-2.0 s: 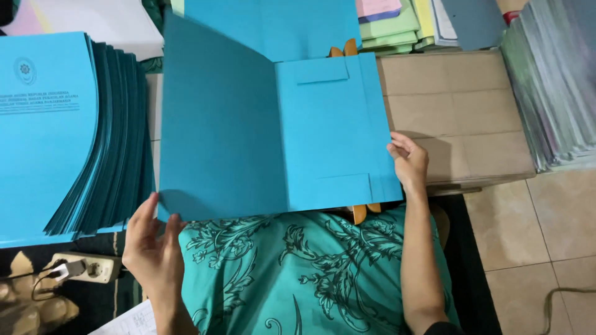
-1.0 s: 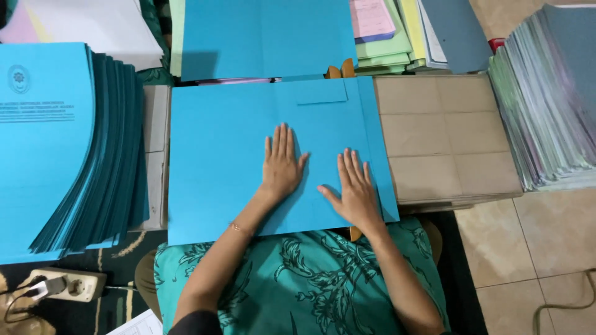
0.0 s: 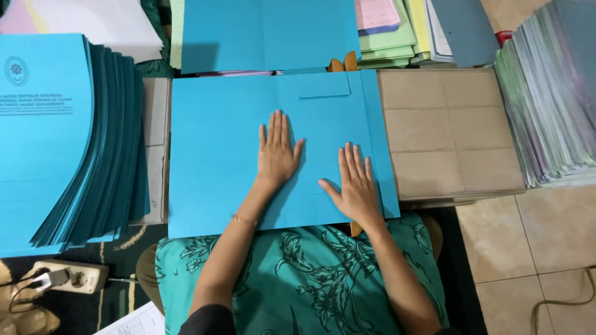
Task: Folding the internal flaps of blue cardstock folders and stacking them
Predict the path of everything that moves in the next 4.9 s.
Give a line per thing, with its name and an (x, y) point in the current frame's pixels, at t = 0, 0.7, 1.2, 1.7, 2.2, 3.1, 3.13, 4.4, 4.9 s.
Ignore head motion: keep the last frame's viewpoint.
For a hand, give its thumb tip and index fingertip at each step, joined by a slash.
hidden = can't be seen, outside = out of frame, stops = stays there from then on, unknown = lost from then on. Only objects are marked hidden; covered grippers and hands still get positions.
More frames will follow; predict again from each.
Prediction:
left hand: (304, 141)/(284, 117) (303, 147)/(286, 123) (313, 204)/(302, 176) (255, 178)/(237, 157) (255, 179)/(240, 158) stops
right hand: (320, 182)/(340, 150) (320, 180)/(340, 149) (318, 181)/(338, 149) (315, 181)/(332, 153) (269, 167)/(267, 140) (253, 109)/(266, 80) (253, 108)/(266, 79) (291, 91)/(313, 70) (295, 92)/(324, 72)

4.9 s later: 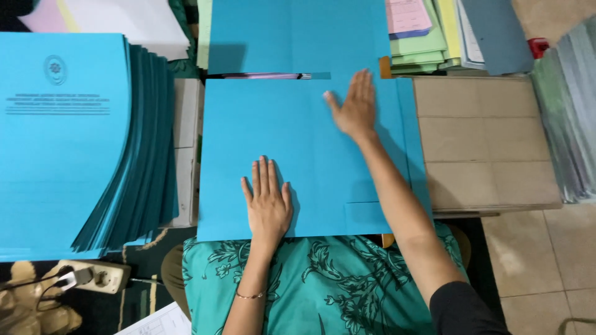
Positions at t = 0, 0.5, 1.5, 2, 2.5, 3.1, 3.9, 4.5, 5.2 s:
left hand: (287, 184)/(271, 161) (287, 183)/(271, 160) (286, 185)/(271, 163) (374, 134)/(357, 110) (375, 131)/(358, 106) (374, 132)/(358, 109) (374, 132)/(358, 109) (373, 131)/(359, 108) (360, 204)/(350, 165)
right hand: (326, 94)/(357, 74) (319, 93)/(337, 68) (385, 131)/(406, 106) (385, 135)/(407, 110) (393, 109)/(415, 88) (399, 183)/(412, 155) (392, 111)/(412, 89) (398, 158)/(412, 132) (401, 189)/(414, 161)

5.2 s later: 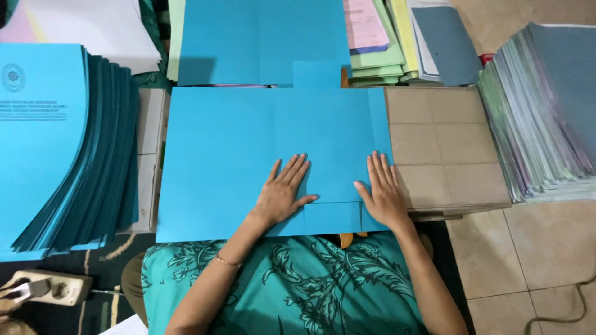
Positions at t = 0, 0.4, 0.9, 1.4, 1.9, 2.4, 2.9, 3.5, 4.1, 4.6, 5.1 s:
blue cardstock folder: (278, 160) (280, 158) (279, 157) (279, 158) (279, 158) (279, 157) (279, 157) (281, 158) (279, 158) (280, 158) (286, 144)
left hand: (318, 198)/(308, 162) (323, 235)/(309, 183) (319, 244)/(307, 182) (320, 247)/(307, 181) (317, 250)/(309, 182) (328, 224)/(311, 185) (319, 193)/(304, 165) (295, 148)/(279, 125) (294, 148)/(279, 125) (225, 174)/(192, 160) (185, 164)/(160, 142)
right hand: (357, 183)/(368, 156) (357, 182)/(369, 155) (297, 223)/(306, 184) (325, 188)/(340, 159) (300, 223)/(308, 190) (344, 171)/(364, 148) (344, 171)/(363, 149) (343, 134)/(364, 111) (348, 155)/(365, 133) (369, 189)/(390, 172) (402, 164)/(406, 158)

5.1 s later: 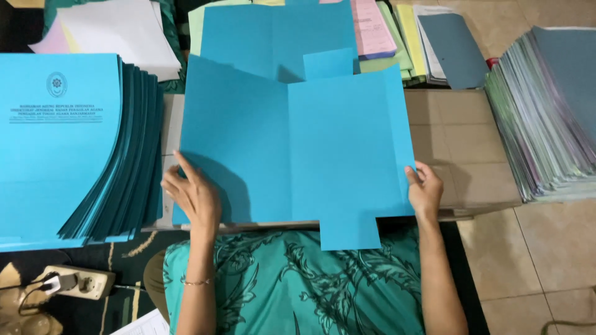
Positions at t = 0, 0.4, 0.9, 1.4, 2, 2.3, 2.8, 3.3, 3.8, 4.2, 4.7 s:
blue cardstock folder: (294, 151) (282, 35) (275, 33) (278, 33) (284, 55) stops
blue cardstock folder: (49, 142) (49, 142) (49, 142) (49, 142) (49, 142) (103, 149) (225, 146) (317, 164) (324, 152) (331, 155) (297, 159)
left hand: (199, 171)/(177, 151) (190, 53)/(166, 31) (206, 53)/(192, 24) (238, 85)/(224, 74) (122, 181)/(72, 168) (137, 209)/(125, 192) (274, 219)/(268, 199) (384, 256)/(363, 195) (379, 227)/(369, 213) (295, 184)/(300, 181) (193, 237)/(180, 228)
right hand: (408, 168)/(412, 162) (394, 65)/(398, 63) (357, 48)/(356, 46) (357, 41)/(364, 40) (201, 145)/(196, 142) (166, 170)/(169, 170) (270, 164)/(276, 144) (363, 174)/(368, 158) (382, 160)/(376, 160) (381, 173)/(385, 160) (397, 173)/(401, 159)

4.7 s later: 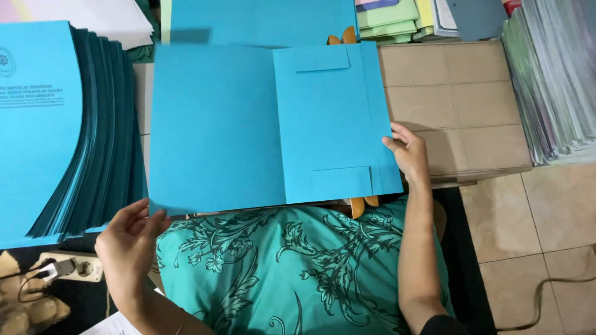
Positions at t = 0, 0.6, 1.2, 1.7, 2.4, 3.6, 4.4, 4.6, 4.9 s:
blue cardstock folder: (278, 128) (279, 129) (274, 131) (272, 133) (272, 130) (268, 141) stops
left hand: (160, 216)/(147, 206) (184, 203)/(162, 206) (297, 111)/(277, 87) (291, 76)/(272, 54) (296, 140)/(276, 114) (296, 117)/(276, 91) (296, 117)/(279, 94) stops
right hand: (385, 142)/(390, 126) (327, 154)/(353, 126) (324, 156)/(350, 127) (326, 158)/(353, 126) (323, 156)/(349, 128) (294, 127)/(309, 97) (285, 73)/(310, 45) (297, 67)/(323, 40) (278, 76)/(309, 46)

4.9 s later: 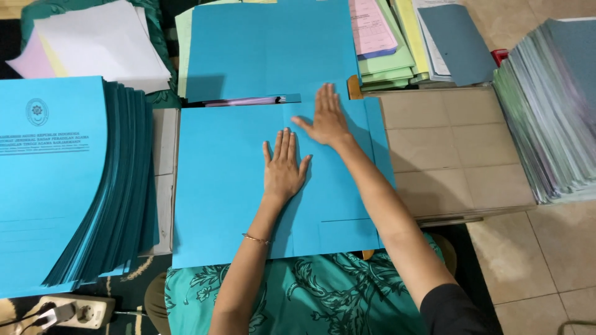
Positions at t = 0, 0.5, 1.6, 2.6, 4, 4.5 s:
right hand: (291, 118)/(319, 91) (303, 109)/(336, 93) (354, 136)/(375, 115) (373, 195)/(385, 166) (370, 201)/(381, 172) (348, 253)/(362, 198)

